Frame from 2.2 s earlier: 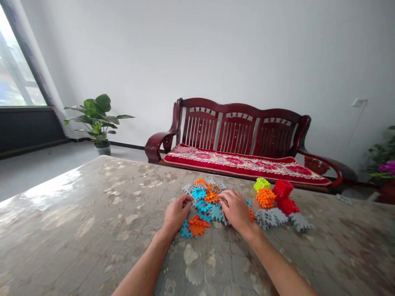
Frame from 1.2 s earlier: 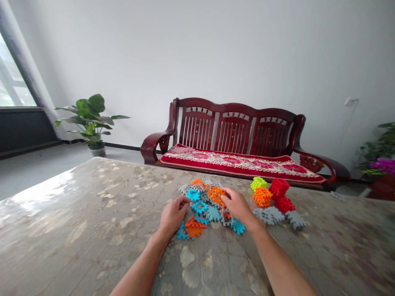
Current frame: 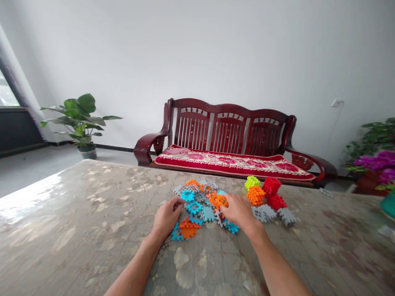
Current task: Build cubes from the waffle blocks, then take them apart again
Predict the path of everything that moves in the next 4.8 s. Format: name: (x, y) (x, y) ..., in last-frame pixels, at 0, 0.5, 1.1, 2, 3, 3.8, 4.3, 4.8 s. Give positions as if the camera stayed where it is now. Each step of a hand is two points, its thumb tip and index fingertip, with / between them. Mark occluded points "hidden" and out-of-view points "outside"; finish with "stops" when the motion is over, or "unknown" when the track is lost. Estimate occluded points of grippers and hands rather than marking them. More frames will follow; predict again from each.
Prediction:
orange lattice waffle block: (222, 201) (257, 185) (258, 190) (256, 191) (256, 191) hidden hidden hidden
orange open-centre waffle block: (213, 198) (213, 198) (213, 198) (222, 195) (224, 201) (258, 185) (252, 188) (256, 190)
orange square frame waffle block: hidden hidden hidden hidden (211, 197) (211, 197) (211, 197) (204, 189)
right hand: (225, 205)/(223, 201) (256, 186)/(260, 182) (258, 189)/(262, 184) (222, 197)/(220, 201) (225, 206)/(223, 197) (257, 187)/(262, 180) (247, 188)/(246, 181) (206, 192)/(202, 180)

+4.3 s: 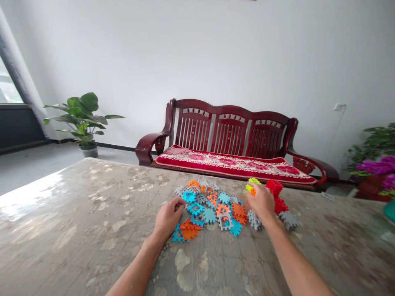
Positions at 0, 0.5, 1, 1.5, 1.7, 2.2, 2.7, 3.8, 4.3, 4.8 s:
orange square frame waffle block: (212, 199) (206, 190) (205, 190) (225, 196) (228, 201) (226, 205) (242, 190) (259, 192) stops
right hand: (248, 191)/(247, 183) (207, 194)/(204, 182) (206, 191)/(201, 191) (223, 196)/(221, 194) (227, 205)/(226, 195) (228, 213)/(223, 198) (239, 195)/(244, 185) (224, 224)/(218, 215) (223, 219)/(219, 214) (230, 215)/(223, 212)

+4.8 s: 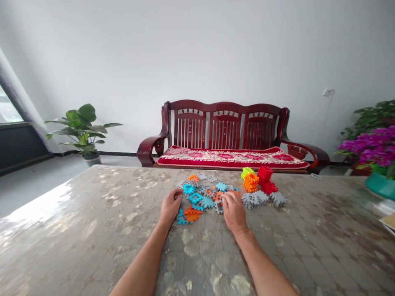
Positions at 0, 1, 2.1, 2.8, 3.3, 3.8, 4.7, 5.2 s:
orange perforated waffle block: (194, 178) (194, 178) hidden (206, 187) stops
right hand: (225, 198)/(220, 197) (225, 196)/(219, 194) (225, 195)/(220, 195) (228, 194)/(221, 192) (228, 194)/(221, 192) (227, 194)/(221, 193) (233, 192)/(227, 191) (236, 192)/(229, 190)

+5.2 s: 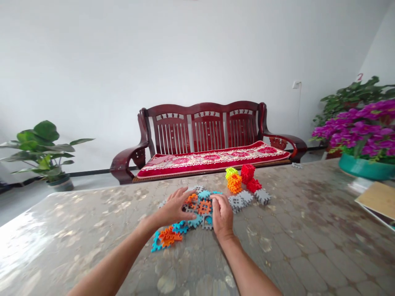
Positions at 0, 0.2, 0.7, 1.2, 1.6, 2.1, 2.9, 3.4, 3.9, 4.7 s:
solid orange square waffle block: (167, 238) (170, 235) (172, 231) (171, 228) stops
left hand: (194, 217)/(195, 191) (174, 245)/(175, 205) (177, 234)/(171, 206) (158, 210)/(160, 204) (157, 214)/(162, 211) (158, 215)/(164, 212) stops
right hand: (216, 199)/(210, 198) (216, 199)/(210, 198) (215, 199)/(209, 199) (214, 199)/(209, 200) (212, 200)/(208, 200) (208, 203)/(205, 204) (203, 209)/(199, 209) (194, 194)/(192, 193) (191, 195)/(191, 197) (199, 204)/(202, 194)

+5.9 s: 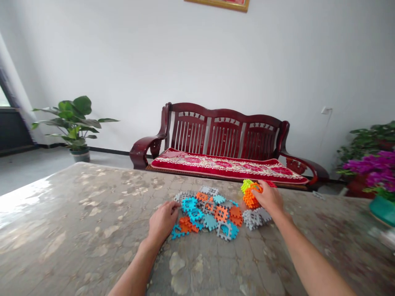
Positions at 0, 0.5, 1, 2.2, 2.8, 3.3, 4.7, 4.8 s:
solid orange square waffle block: (186, 224) (186, 224) (186, 224) (185, 218) (217, 206) (217, 209) (220, 204) (221, 202)
right hand: (255, 189)/(259, 181) (250, 193)/(250, 185) (227, 217)/(222, 209) (191, 219)/(188, 222) (226, 202)/(224, 199) (215, 213)/(220, 201) (220, 209)/(220, 199) (221, 207)/(222, 197)

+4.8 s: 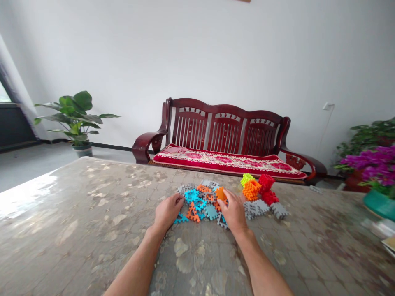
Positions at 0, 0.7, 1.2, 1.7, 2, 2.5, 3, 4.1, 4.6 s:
solid orange square waffle block: (221, 194) (257, 177) (256, 183) stops
gray square frame waffle block: (223, 220) (223, 220) (223, 220) (223, 220) (223, 220) (224, 221) (224, 220) (218, 223) (238, 205)
right hand: (221, 199)/(222, 190) (256, 181)/(259, 176) (255, 183)/(257, 177) (228, 221)/(221, 210) (230, 224)/(220, 216) (227, 226)/(225, 209) (227, 225)/(226, 206) (217, 229)/(219, 208) (237, 212)/(241, 196)

